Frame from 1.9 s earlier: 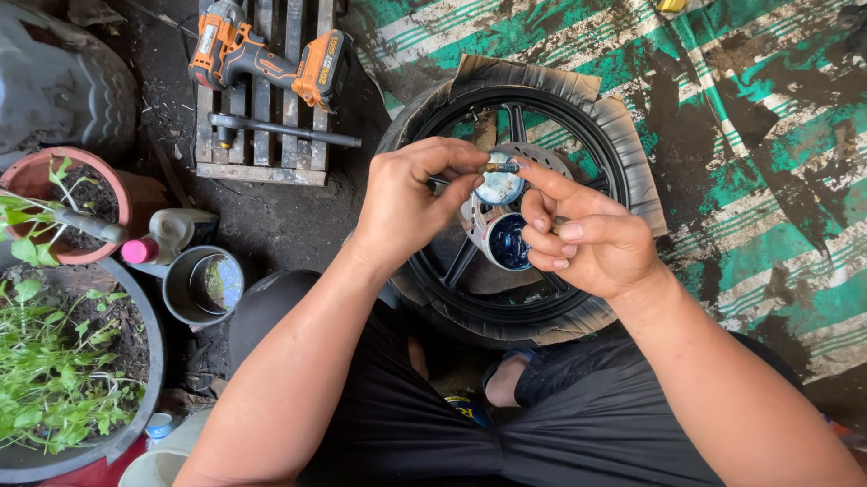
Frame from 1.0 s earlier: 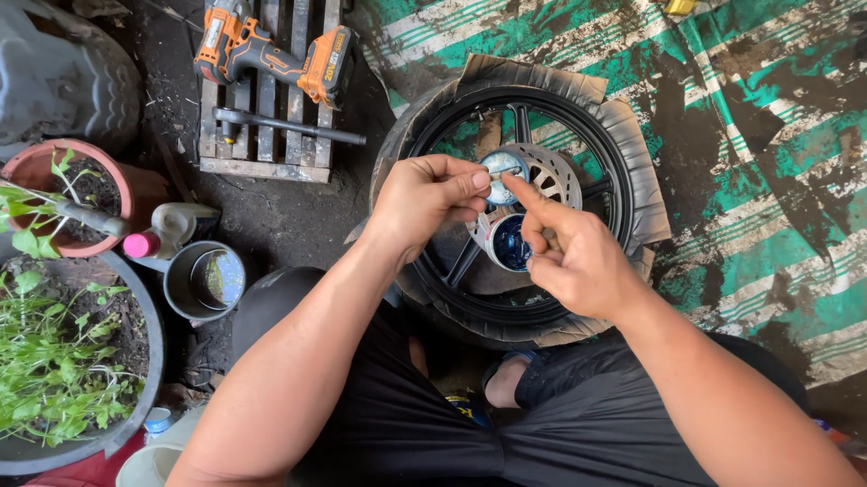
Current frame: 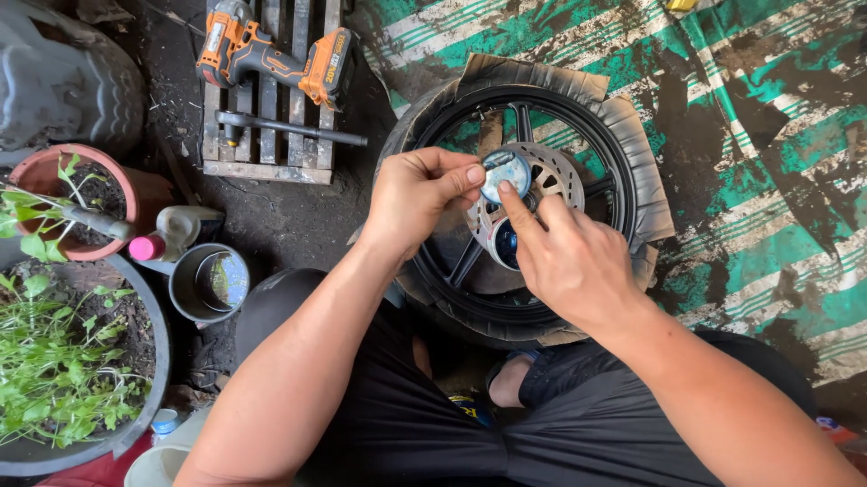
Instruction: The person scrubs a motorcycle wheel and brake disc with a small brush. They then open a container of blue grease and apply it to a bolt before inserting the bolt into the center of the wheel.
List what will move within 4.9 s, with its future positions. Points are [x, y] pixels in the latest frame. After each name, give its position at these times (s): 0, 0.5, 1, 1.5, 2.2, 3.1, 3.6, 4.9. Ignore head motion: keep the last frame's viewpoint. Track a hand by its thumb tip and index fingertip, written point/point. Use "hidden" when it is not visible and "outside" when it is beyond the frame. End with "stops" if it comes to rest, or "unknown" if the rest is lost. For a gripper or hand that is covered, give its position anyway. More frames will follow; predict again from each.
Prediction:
small metal bolt: [497, 161] [502, 172] [498, 183] [508, 209] [507, 235] [486, 188] stops
left hand: [480, 172]/[475, 166] [486, 182]/[480, 169] [488, 195]/[488, 179] [493, 208]/[500, 197] [499, 228]/[512, 209] [473, 180]/[468, 191] stops
right hand: [529, 224]/[494, 177] [537, 218]/[501, 172] [524, 230]/[502, 177] [519, 241]/[512, 200] [543, 247]/[505, 235] [529, 232]/[484, 175] [522, 228]/[482, 185] [516, 228]/[490, 178]

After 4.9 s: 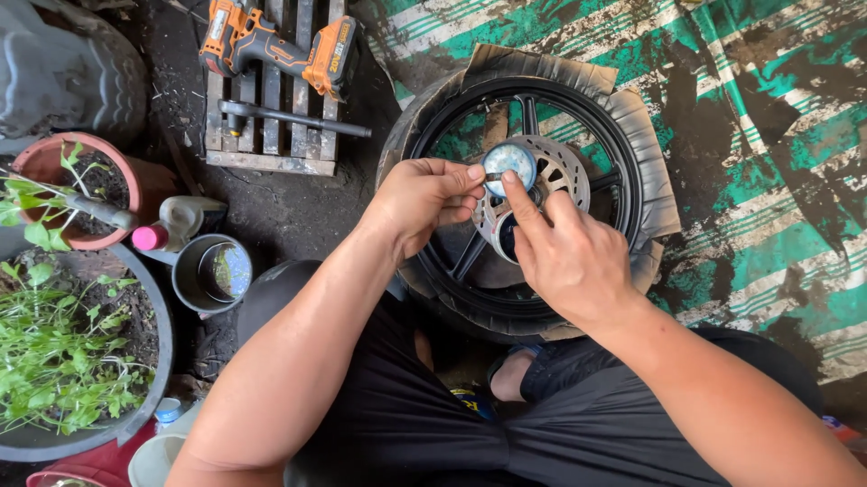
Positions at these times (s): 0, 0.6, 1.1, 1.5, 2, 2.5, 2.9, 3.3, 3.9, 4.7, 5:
small metal bolt: [494, 176] [491, 174] [493, 172] [489, 174] [489, 170] [482, 174] [488, 168] [499, 162] [505, 169] [487, 150] [482, 146]
left hand: [479, 169]/[475, 181] [476, 166]/[474, 181] [471, 160]/[471, 183] [468, 160]/[468, 185] [465, 160]/[468, 187] [467, 159]/[470, 188] [466, 159]/[468, 186] [479, 161]/[476, 171] [490, 182]/[480, 165] [476, 159]/[466, 144] [472, 155]/[462, 141]
right hand: [523, 220]/[497, 169] [516, 220]/[502, 163] [523, 221]/[512, 159] [523, 218]/[507, 156] [508, 222]/[484, 165] [507, 224]/[492, 163] [516, 223]/[515, 149] [544, 232]/[506, 164] [550, 234]/[506, 167] [556, 211]/[565, 190] [558, 228]/[558, 210]

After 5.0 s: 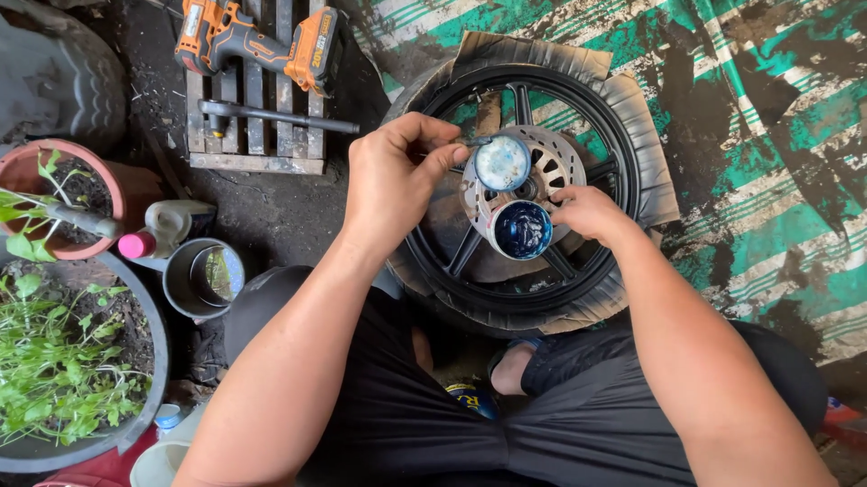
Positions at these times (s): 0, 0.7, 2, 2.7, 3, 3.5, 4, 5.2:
small metal bolt: [475, 141] [477, 145] [486, 151] [463, 119] [406, 80] [162, 5] [190, 23] [340, 25]
white tub of blue grease: [519, 229] [514, 230] [577, 174] stops
round blue and white lid: [501, 162] [501, 162] [501, 162] [496, 158] [496, 153] [331, 165] [297, 139] hidden
left hand: [466, 150]/[455, 136] [465, 153]/[454, 139] [474, 163]/[467, 150] [446, 133]/[439, 123] [388, 97]/[375, 81] [158, 49]/[139, 37] [179, 63]/[156, 49] [326, 54]/[306, 38]
right hand: [556, 218]/[556, 200] [547, 223]/[546, 204] [636, 134]/[657, 113] [473, 189]/[524, 130] [474, 172]/[527, 126] [337, 197]/[348, 124] [291, 174]/[300, 181] [474, 220]/[484, 199]

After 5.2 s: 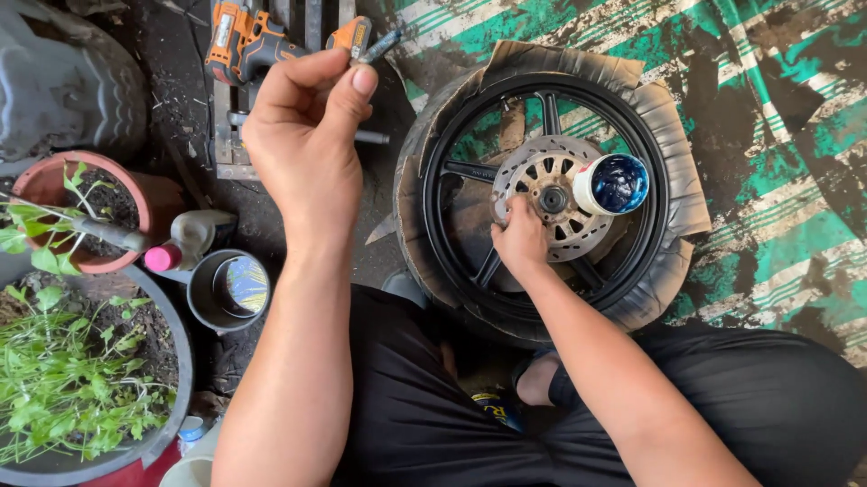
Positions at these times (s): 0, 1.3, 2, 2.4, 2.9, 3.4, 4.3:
small metal bolt: [379, 47] hidden [513, 199] [514, 198] [521, 199] [517, 219] hidden
left hand: [364, 76]/[344, 61] [479, 167]/[473, 156] [505, 201]/[500, 201] [507, 200]/[503, 198] [514, 205]/[509, 204] [516, 227]/[514, 218] [518, 227]/[519, 220]
right hand: [498, 228]/[508, 206] [660, 192]/[673, 169] [666, 183]/[672, 160] stops

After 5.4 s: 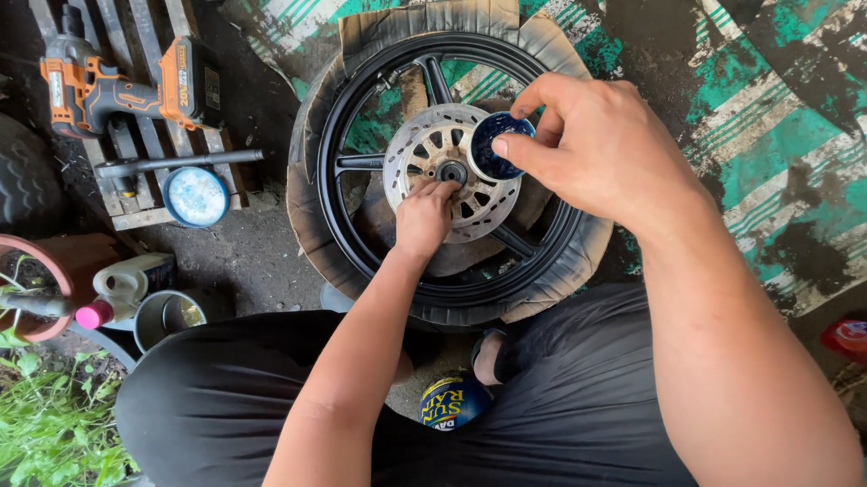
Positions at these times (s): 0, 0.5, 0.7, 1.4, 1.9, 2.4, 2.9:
left hand: [450, 200]/[454, 186] [448, 205]/[455, 176] [451, 205]/[453, 178] [449, 203]/[455, 170] [453, 200]/[452, 164] [456, 187]/[453, 157] [451, 178]/[451, 152]
right hand: [512, 146]/[526, 120] [510, 149]/[525, 122] [508, 150]/[524, 124] [508, 151]/[525, 123] [506, 153]/[520, 126] [504, 144]/[513, 122] [494, 137]/[509, 113]

